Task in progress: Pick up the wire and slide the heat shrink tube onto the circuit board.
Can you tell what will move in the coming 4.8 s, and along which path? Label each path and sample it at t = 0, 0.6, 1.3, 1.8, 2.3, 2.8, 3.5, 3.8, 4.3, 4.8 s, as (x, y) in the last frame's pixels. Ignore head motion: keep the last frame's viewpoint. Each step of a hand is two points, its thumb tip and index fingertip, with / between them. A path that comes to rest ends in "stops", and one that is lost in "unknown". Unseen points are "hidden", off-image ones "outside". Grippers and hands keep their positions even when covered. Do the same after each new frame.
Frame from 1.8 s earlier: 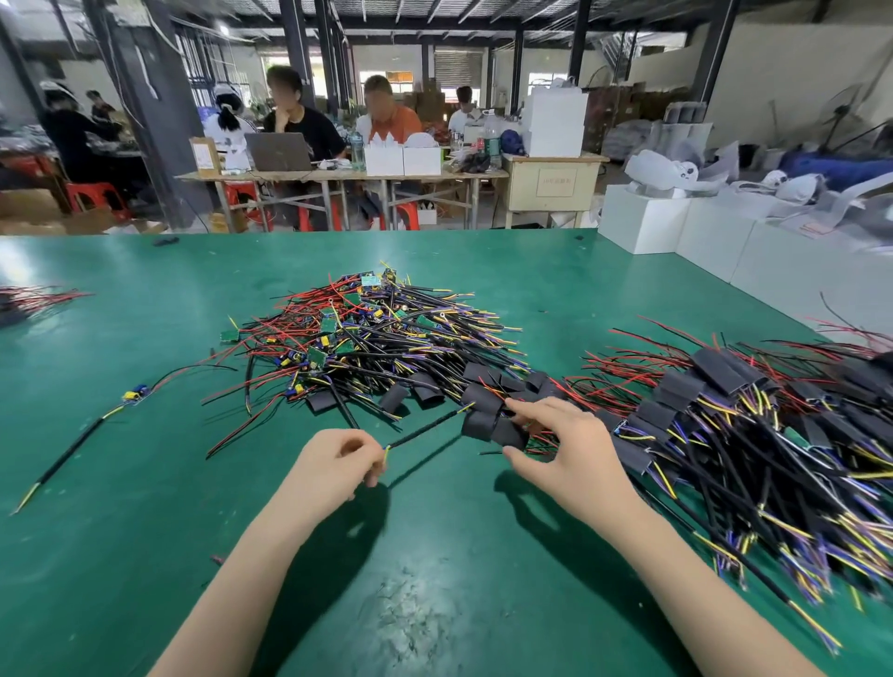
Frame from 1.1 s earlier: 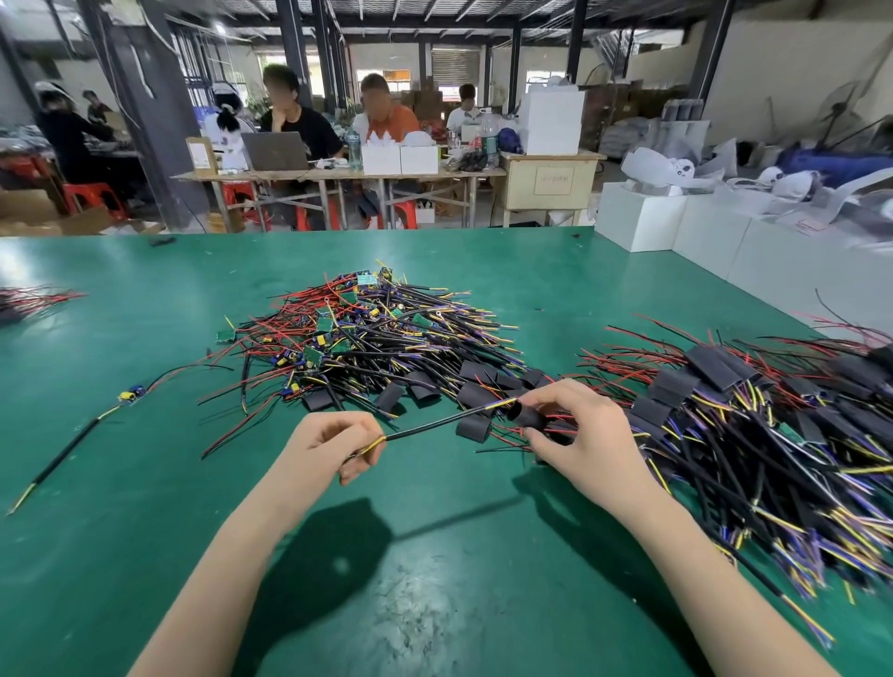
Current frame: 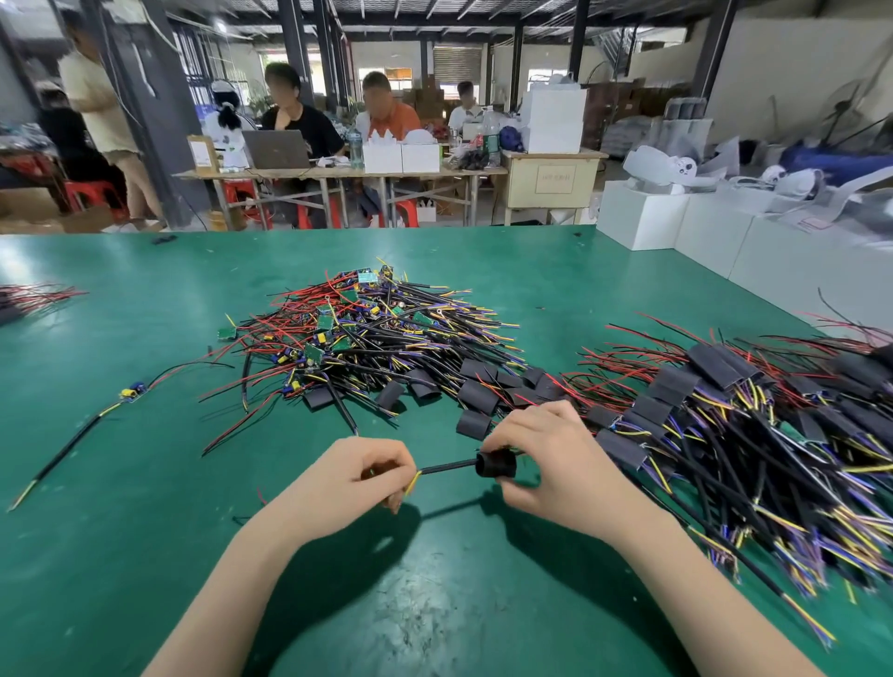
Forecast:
black cable with circuit board and red leads: (419, 472) (434, 494) (435, 472) (436, 477) (434, 455) (435, 456) (434, 466) (436, 469) stops
black heat shrink tube: (495, 463) (481, 477) (463, 471) (463, 476) (461, 455) (460, 456) (459, 463) (461, 464) (459, 469) (462, 474)
left hand: (409, 469)/(406, 497) (420, 505)/(422, 492) (426, 475)/(427, 466) (431, 481)/(431, 467) (429, 477)/(430, 446) (426, 468)/(429, 448) (426, 470)/(429, 441) (431, 483)/(427, 454) (433, 477)/(429, 466) (435, 479)/(432, 469)
right hand: (500, 480)/(486, 457) (483, 489)/(471, 468) (466, 482)/(452, 455) (463, 487)/(449, 461) (459, 478)/(462, 429) (462, 475)/(467, 429) (461, 482)/(467, 457) (459, 484)/(467, 449) (453, 489)/(468, 461) (456, 495)/(463, 468)

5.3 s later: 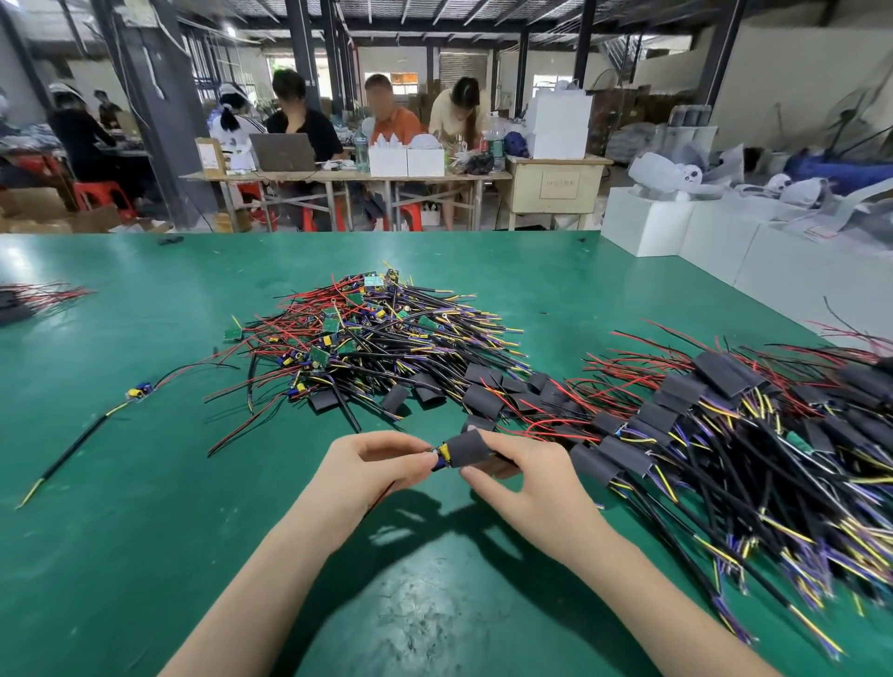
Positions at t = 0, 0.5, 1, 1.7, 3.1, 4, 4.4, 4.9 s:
black cable with circuit board and red leads: (441, 455) (436, 464) (442, 475) (455, 471) (443, 458) stops
black heat shrink tube: (467, 448) (458, 454) (470, 475) (481, 468) (474, 460) (480, 469) stops
left hand: (439, 464)/(432, 452) (429, 467)/(425, 456) (433, 478)/(435, 473) (443, 479)/(448, 464) (441, 477)/(445, 448) (450, 480)/(447, 458) (447, 479)/(442, 460) (447, 475)/(437, 464)
right hand: (464, 470)/(456, 454) (459, 473)/(452, 469) (462, 497)/(456, 461) (470, 485)/(493, 476) (473, 481)/(472, 444) (458, 486)/(459, 454) stops

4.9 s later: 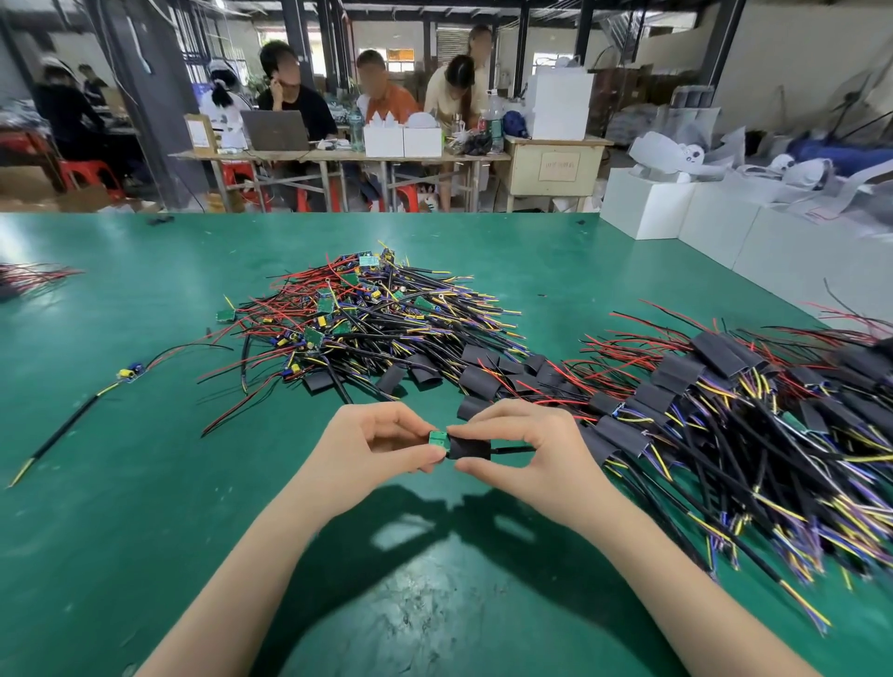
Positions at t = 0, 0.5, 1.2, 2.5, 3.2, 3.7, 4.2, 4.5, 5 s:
black cable with circuit board and red leads: (440, 442) (440, 443) (439, 434) (624, 413) hidden hidden hidden hidden hidden
black heat shrink tube: (470, 447) (467, 447) (462, 433) (621, 410) hidden hidden hidden hidden hidden
black cable with circuit board and red leads: hidden hidden hidden hidden hidden (344, 367) (322, 359) (376, 369) (389, 391)
black heat shrink tube: (473, 408) (473, 408) (473, 408) (473, 408) (465, 414) (456, 437) (460, 438) (498, 420) (520, 397)
left hand: (442, 453)/(433, 443) (441, 451)/(439, 443) (434, 451)/(427, 433) (399, 395)/(412, 391) (350, 392)/(350, 366) (329, 364)/(346, 342) (303, 334)/(303, 337) (364, 373)/(376, 377) (376, 387)/(386, 396)
right hand: (456, 461)/(450, 428) (445, 464)/(444, 415) (442, 463)/(460, 407) (608, 433)/(662, 376) (460, 411)/(460, 398) (457, 434)/(450, 424) (458, 448)/(452, 413) (499, 436)/(485, 416) (524, 416)/(510, 384)

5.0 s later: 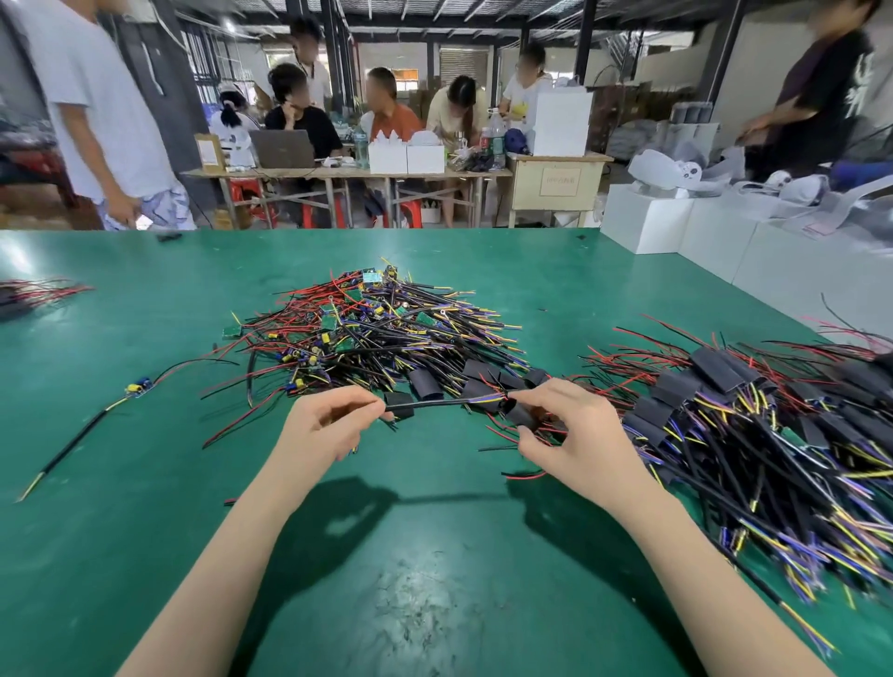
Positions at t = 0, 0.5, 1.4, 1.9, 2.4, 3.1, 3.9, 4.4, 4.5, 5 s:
black cable with circuit board and red leads: (391, 406) (393, 420) (428, 467) (432, 463) (437, 463) (442, 456) (442, 450) (443, 458) (443, 459) (453, 472)
black heat shrink tube: (519, 413) (509, 425) (468, 468) (463, 464) (459, 465) (463, 460) (461, 450) (462, 458) (462, 461) (473, 473)
left hand: (378, 403)/(388, 411) (383, 414)/(390, 428) (427, 486)/(417, 476) (433, 478)/(439, 469) (435, 470)/(447, 456) (431, 457)/(429, 449) (435, 452)/(433, 443) (438, 466)/(440, 446) (440, 469)/(440, 447) (450, 475)/(455, 458)
right hand: (523, 431)/(510, 400) (514, 440)/(495, 408) (471, 483)/(457, 463) (466, 474)/(454, 454) (461, 476)/(447, 451) (457, 477)/(450, 440) (458, 469)/(450, 422) (455, 473)/(451, 432) (454, 475)/(450, 434) (451, 482)/(499, 482)

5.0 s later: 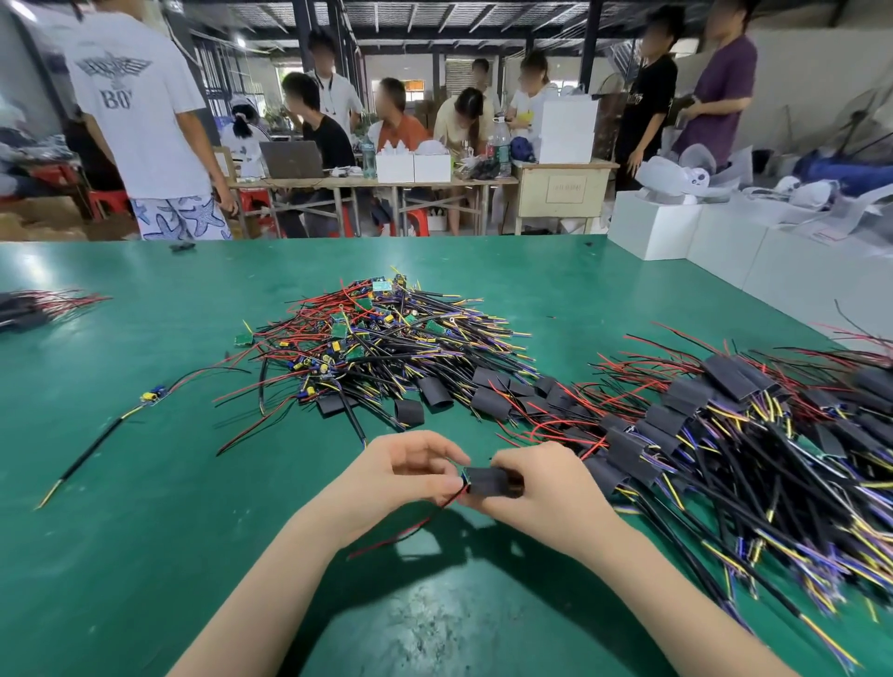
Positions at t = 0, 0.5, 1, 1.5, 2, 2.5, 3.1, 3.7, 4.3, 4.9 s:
black cable with circuit board and red leads: (465, 480) (477, 510) (469, 482) (448, 447) (460, 446) (461, 437) (678, 389) hidden hidden hidden
black heat shrink tube: (486, 482) (483, 497) (485, 477) (460, 451) (471, 450) (472, 442) (677, 387) hidden hidden hidden
black cable with circuit board and red leads: (343, 399) (343, 399) (343, 399) (343, 399) (343, 399) (343, 399) (343, 399) (329, 399) (345, 440) (361, 469)
black heat shrink tube: (409, 412) (409, 412) (409, 412) (409, 412) (409, 412) (409, 412) (409, 412) (411, 419) (432, 436) (448, 492)
left hand: (462, 484)/(467, 466) (475, 512)/(488, 481) (465, 479)/(475, 468) (448, 433)/(477, 442) (453, 460)/(471, 438) (448, 434)/(465, 427) (361, 433)/(368, 401) (329, 442)/(320, 420) (344, 422)/(347, 382) (358, 463)/(364, 451)
right hand: (463, 491)/(511, 491) (477, 491)/(481, 391) (456, 493)/(446, 433) (465, 460)/(444, 425) (486, 435)/(484, 449) (484, 431)/(492, 459) (658, 390)/(657, 382) (411, 437)/(395, 408) (432, 440)/(413, 418) (464, 493)/(456, 457)

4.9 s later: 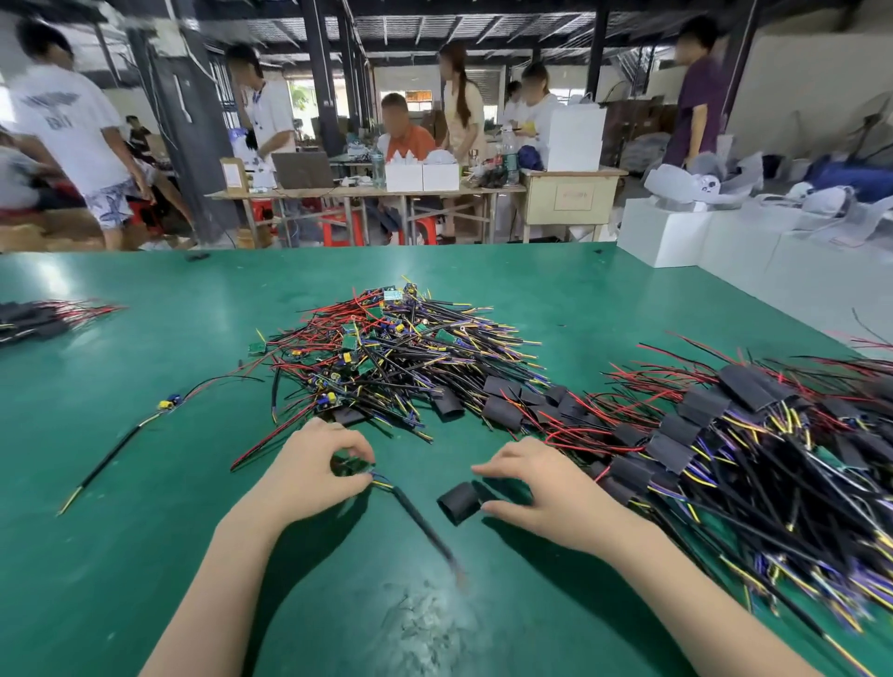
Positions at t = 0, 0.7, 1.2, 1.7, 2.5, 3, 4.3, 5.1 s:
black cable with circuit board and red leads: (374, 479) (412, 488) (396, 446) (374, 415) (387, 424) (455, 472) (463, 465) (469, 483)
black heat shrink tube: (460, 503) (453, 478) (477, 488) (507, 438) (514, 433) (491, 459) (494, 464) (498, 484)
left hand: (370, 473)/(375, 461) (408, 497)/(410, 503) (395, 444)/(392, 464) (365, 406)/(371, 435) (377, 413)/(379, 445) (448, 493)/(463, 447) (447, 454)/(454, 483) (453, 480)/(462, 496)
right hand: (476, 503)/(468, 467) (479, 488)/(488, 484) (471, 493)/(471, 475) (506, 453)/(500, 416) (510, 449)/(509, 414) (489, 471)/(480, 438) (484, 483)/(481, 447) (490, 500)/(481, 471)

